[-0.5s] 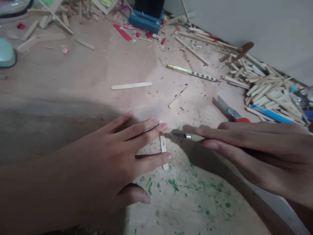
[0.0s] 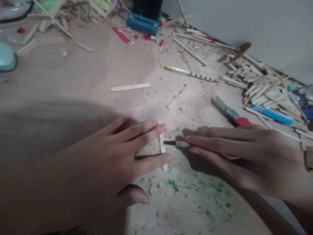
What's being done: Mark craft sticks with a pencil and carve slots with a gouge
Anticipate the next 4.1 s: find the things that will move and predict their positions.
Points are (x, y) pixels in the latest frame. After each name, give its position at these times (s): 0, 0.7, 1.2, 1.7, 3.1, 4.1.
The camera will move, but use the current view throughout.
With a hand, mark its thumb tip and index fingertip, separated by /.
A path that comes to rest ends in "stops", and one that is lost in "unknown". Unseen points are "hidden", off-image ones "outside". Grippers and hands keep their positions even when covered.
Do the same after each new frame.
marked wooden craft stick: (163, 146) (165, 146) (165, 147) (172, 150) (176, 131) (185, 136)
wooden-handled carving gouge: (186, 144) (185, 144) (181, 146) (186, 144) (187, 135) (199, 119)
left hand: (149, 190)/(171, 158) (149, 187)/(171, 158) (146, 187)/(168, 158) (149, 176)/(168, 162) (151, 124)/(159, 135) (155, 123)/(159, 135)
right hand: (198, 150)/(183, 145) (193, 146)/(185, 140) (190, 149)/(179, 143) (197, 147)/(189, 145) (200, 140)/(189, 136) (210, 122)/(200, 119)

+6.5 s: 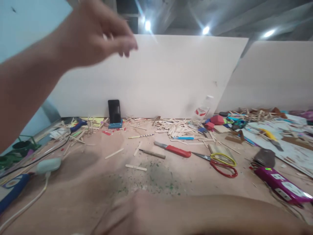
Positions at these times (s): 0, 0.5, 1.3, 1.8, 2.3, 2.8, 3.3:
marked wooden craft stick: (136, 168) (136, 168) (136, 184) (138, 182) (139, 184) stops
wooden-handled carving gouge: (153, 154) (150, 154) (154, 150) (151, 156) (149, 161) (148, 164) (151, 162)
left hand: (128, 39)/(131, 51) (130, 173)/(130, 166) (133, 177)/(133, 170) (134, 182)/(134, 175) (135, 183)/(133, 181) (132, 189)/(135, 188) (136, 193)/(139, 180)
right hand: outside/(108, 222) (149, 159)/(150, 151) (149, 153)/(150, 145) (148, 158)/(149, 151) (148, 162)/(149, 156) (147, 163)/(148, 159) (149, 164)/(151, 160)

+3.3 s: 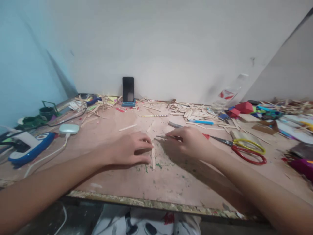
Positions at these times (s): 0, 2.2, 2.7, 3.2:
wooden-handled carving gouge: (169, 138) hidden hidden (166, 130)
left hand: (152, 164)/(154, 153) (154, 154)/(153, 152) (156, 155)/(154, 151) (155, 160)/(153, 150)

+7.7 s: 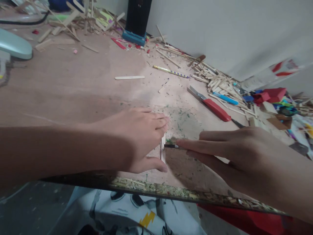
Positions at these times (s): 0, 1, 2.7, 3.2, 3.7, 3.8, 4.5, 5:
right hand: (195, 151)/(188, 160) (191, 150)/(195, 164) unknown

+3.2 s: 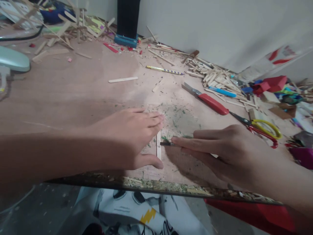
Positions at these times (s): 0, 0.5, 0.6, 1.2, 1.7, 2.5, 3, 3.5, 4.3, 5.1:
marked wooden craft stick: (159, 146) (159, 145) (159, 146) (159, 146) (159, 146) (158, 146) (159, 145) (157, 143) (162, 153) (159, 151)
wooden-handled carving gouge: (177, 145) (177, 144) (177, 144) (175, 145) (175, 145) (174, 145) (180, 145) (196, 144) (190, 155) (175, 154)
left hand: (163, 164)/(162, 127) (163, 163)/(161, 126) (163, 164)/(160, 127) (165, 165)/(162, 127) (164, 165)/(163, 127) (163, 164)/(162, 126) (163, 167)/(163, 128) (164, 165)/(158, 133) (151, 143)/(149, 150) (148, 139)/(151, 150)

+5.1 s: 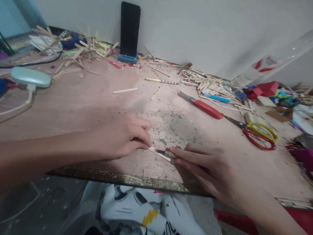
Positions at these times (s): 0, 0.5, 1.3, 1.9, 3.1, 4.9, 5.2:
marked wooden craft stick: (157, 152) (155, 152) (155, 151) (154, 152) (156, 145) (151, 150) (151, 149)
wooden-handled carving gouge: (172, 155) (170, 155) (169, 154) (169, 154) (183, 157) (166, 154) (165, 155)
left hand: (147, 141)/(150, 151) (147, 140)/(150, 151) (147, 141)/(150, 151) (147, 141)/(150, 152) (144, 156)/(149, 161) (142, 184)/(153, 172) (140, 183)/(152, 171)
right hand: (180, 161)/(165, 152) (178, 161)/(164, 152) (177, 164)/(165, 153) (175, 162)/(163, 151) (191, 166)/(177, 152) (173, 161)/(167, 162) (176, 161)/(162, 154)

